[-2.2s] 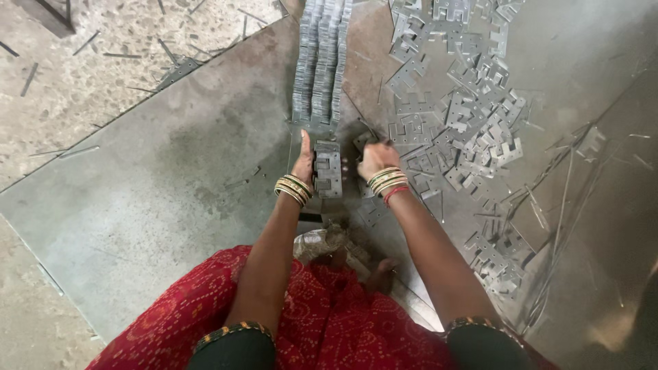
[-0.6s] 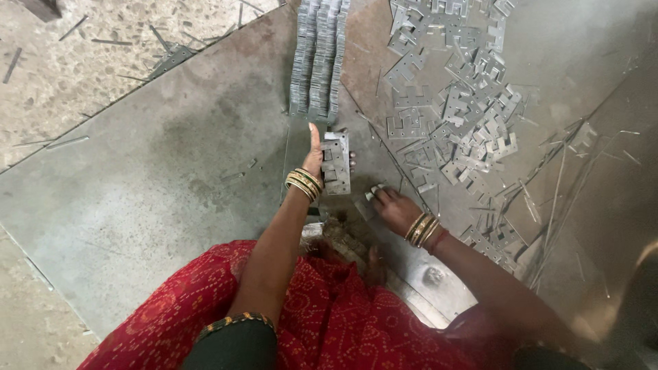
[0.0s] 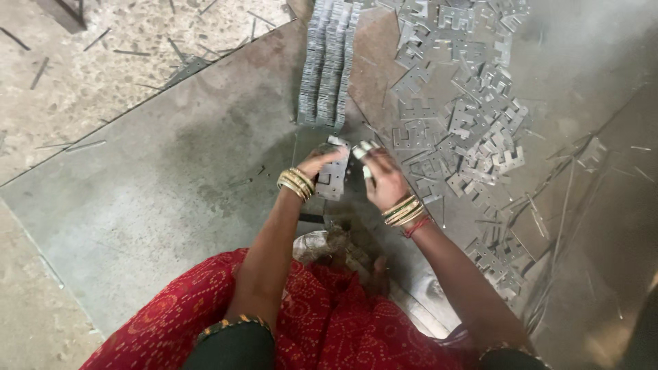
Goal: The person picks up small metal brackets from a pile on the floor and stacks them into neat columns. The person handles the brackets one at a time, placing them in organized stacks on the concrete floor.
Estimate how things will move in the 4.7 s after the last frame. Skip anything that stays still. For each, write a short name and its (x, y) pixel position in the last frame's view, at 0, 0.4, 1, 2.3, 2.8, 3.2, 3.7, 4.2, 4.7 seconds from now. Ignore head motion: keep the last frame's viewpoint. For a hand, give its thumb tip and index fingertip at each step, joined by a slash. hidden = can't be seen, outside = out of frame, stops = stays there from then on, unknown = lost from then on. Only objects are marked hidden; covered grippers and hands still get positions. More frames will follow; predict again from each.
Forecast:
bunch of E-shaped metal brackets: (332, 173) (331, 141) (317, 129) hidden hidden hidden hidden hidden hidden
bunch of E-shaped metal brackets: hidden hidden hidden hidden hidden (387, 94) (376, 116) (379, 133) (376, 139)
small dark hand magnet: (363, 153) hidden hidden hidden hidden hidden (402, 151) (422, 135) (425, 141)
left hand: (346, 145)/(348, 146) (324, 146)/(325, 121) (318, 129)/(293, 76) (419, 86)/(410, 58) (414, 100)/(405, 91) (380, 83)/(387, 91) (376, 116)/(379, 103) (383, 129)/(384, 118) (372, 116)/(385, 121)
right hand: (367, 173)/(359, 148) (331, 148)/(339, 130) (318, 132)/(341, 96) (471, 103)/(511, 118) (432, 152)/(464, 140) (414, 144)/(435, 128) (410, 156)/(412, 155) (411, 160)/(424, 133) (417, 144)/(439, 141)

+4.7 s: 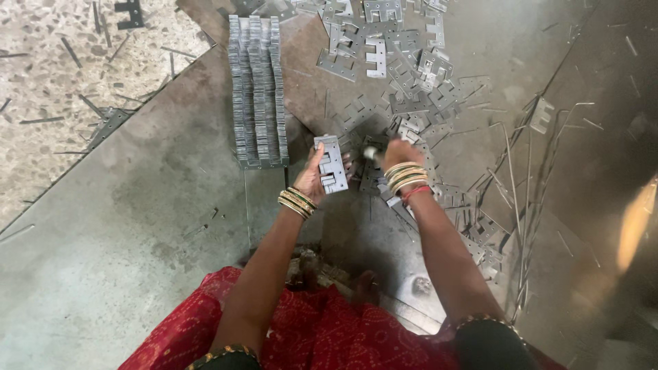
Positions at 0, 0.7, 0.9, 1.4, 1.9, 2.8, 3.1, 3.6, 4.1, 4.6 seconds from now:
bunch of E-shaped metal brackets: (331, 164) (326, 169) (325, 173) (334, 179) (321, 171) (321, 165) (322, 167) (325, 169) (333, 178) (346, 188)
small dark hand magnet: (382, 152) (382, 152) (381, 159) (379, 149) (368, 159) (364, 114) (353, 105) (375, 121) (415, 151) (420, 169)
left hand: (320, 144)/(336, 144) (300, 140)/(333, 145) (302, 141)/(332, 144) (315, 140)/(350, 162) (308, 140)/(331, 149) (298, 130)/(325, 129) (299, 135)/(327, 142) (287, 148)/(329, 151) (308, 144)/(343, 156) (325, 153)/(356, 169)
right hand: (375, 158)/(396, 150) (376, 168)/(389, 145) (373, 171)/(392, 165) (376, 163)/(375, 141) (364, 167)/(364, 147) (371, 127)/(354, 103) (364, 128)/(347, 102) (368, 135)/(370, 118) (410, 151)/(414, 137) (421, 170)/(422, 156)

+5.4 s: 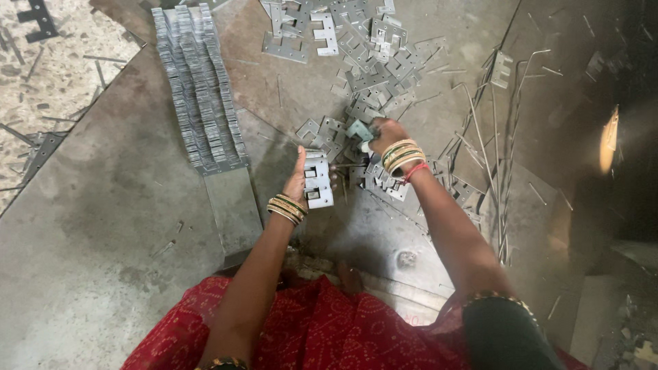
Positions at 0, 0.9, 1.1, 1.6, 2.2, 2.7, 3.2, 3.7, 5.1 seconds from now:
bunch of E-shaped metal brackets: (318, 181) (323, 182) (320, 179) (327, 178) (327, 181) (324, 177) (329, 174) (322, 175) (307, 170)
small dark hand magnet: (371, 135) (414, 167) (416, 167) (444, 171) (388, 170) (373, 169) (368, 157) (370, 155) (349, 117)
left hand: (298, 146)/(326, 158) (299, 146)/(330, 152) (296, 141)/(330, 159) (299, 142)/(341, 161) (300, 143)/(340, 160) (292, 143)/(337, 157) (296, 144)/(336, 150) (292, 141)/(329, 154) (274, 139)/(311, 146)
right hand: (367, 144)/(369, 125) (400, 177)/(423, 157) (406, 176)/(425, 160) (442, 181)/(433, 173) (388, 178)/(389, 153) (371, 178)/(370, 159) (363, 170)/(368, 157) (369, 164)/(372, 154) (347, 125)/(358, 115)

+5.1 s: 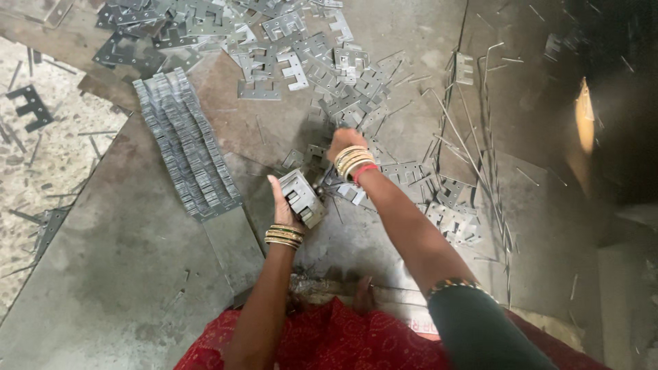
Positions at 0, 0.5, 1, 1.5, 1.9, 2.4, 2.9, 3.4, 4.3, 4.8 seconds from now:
bunch of E-shaped metal brackets: (302, 198) (302, 197) (310, 192) (317, 200) (322, 202) (314, 202) (307, 199) (304, 199) (303, 199) (312, 202)
small dark hand magnet: (333, 142) (330, 151) (367, 160) (401, 168) (378, 165) (370, 156) (345, 176) (348, 149) (368, 155) (361, 163)
left hand: (266, 176)/(302, 176) (267, 175)/(306, 180) (308, 185)/(317, 177) (315, 177)/(324, 179) (310, 174)/(325, 180) (291, 175)/(316, 179) (276, 174)/(307, 175) (274, 177)/(304, 175) (274, 177)/(300, 176) (284, 178)/(312, 182)
right hand: (332, 149)/(341, 138) (328, 160)/(324, 137) (427, 175)/(431, 162) (404, 173)/(399, 158) (375, 177)/(372, 165) (360, 163)/(370, 153) (348, 183)/(341, 166) (346, 157)/(345, 141) (382, 160)/(360, 143) (366, 175)/(364, 159)

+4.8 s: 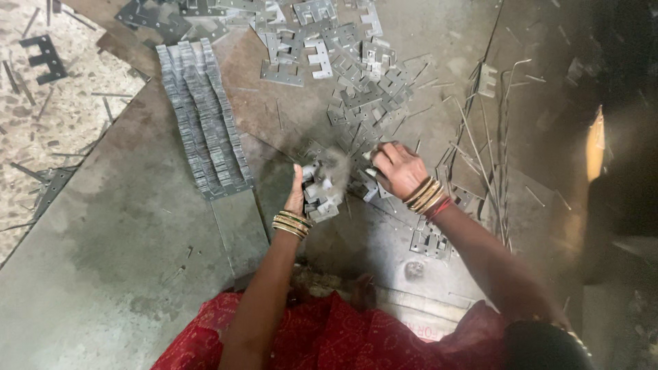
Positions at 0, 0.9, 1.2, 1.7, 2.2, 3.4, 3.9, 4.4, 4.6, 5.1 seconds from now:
bunch of E-shaped metal brackets: (320, 193) (319, 189) (311, 189) (313, 187) (307, 188) (311, 192) (301, 187) (304, 186) (295, 186) (266, 217)
small dark hand magnet: (374, 160) (365, 158) (370, 152) (405, 165) (398, 168) (349, 162) (328, 148) (338, 150) (340, 154) hidden
left hand: (296, 165)/(322, 173) (301, 168)/(321, 168) (286, 164)/(317, 167) (290, 163)/(318, 164) (277, 163)/(313, 167) (289, 162)/(316, 165) (271, 163)/(310, 168) (281, 166)/(309, 164) (306, 176)/(304, 168) (258, 221)/(258, 206)
right hand: (378, 173)/(378, 156) (376, 167)/(357, 151) (380, 161)/(362, 149) (409, 170)/(401, 166) (397, 177)/(394, 159) (334, 174)/(331, 160) (322, 161)/(327, 134) (333, 162)/(332, 149) (331, 169)/(336, 151) (267, 235)/(263, 192)

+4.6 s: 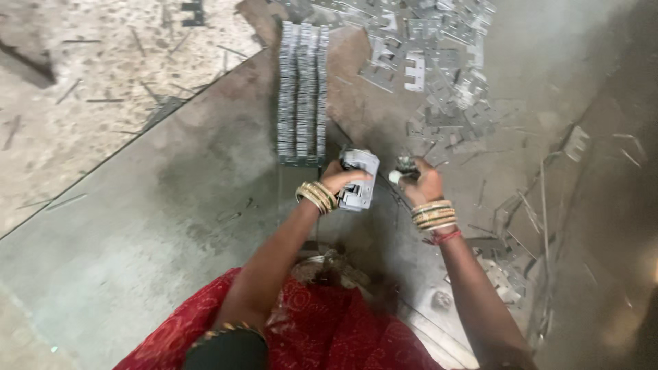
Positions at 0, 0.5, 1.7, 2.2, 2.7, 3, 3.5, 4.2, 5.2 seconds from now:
bunch of E-shaped metal brackets: (358, 180) (320, 199) (301, 183) stops
long thin metal strip: (565, 226) (565, 226) (565, 226) (565, 226) (580, 251) (579, 252) (635, 243) hidden (409, 9)
left hand: (369, 175)/(368, 167) (309, 201)/(313, 188) (297, 191)/(284, 140) (292, 192)/(287, 144) (291, 192)/(284, 143) (291, 191)/(285, 142) (292, 193)/(285, 144) (307, 193)/(311, 140) (307, 191)/(313, 142)
right hand: (393, 177)/(403, 161) (313, 217)/(324, 176) (424, 181)/(436, 167) (532, 282)/(551, 284) (558, 292)/(565, 292) (541, 301)/(550, 304) (586, 298)/(609, 299) (505, 127)/(522, 112) (434, 81)/(437, 69)

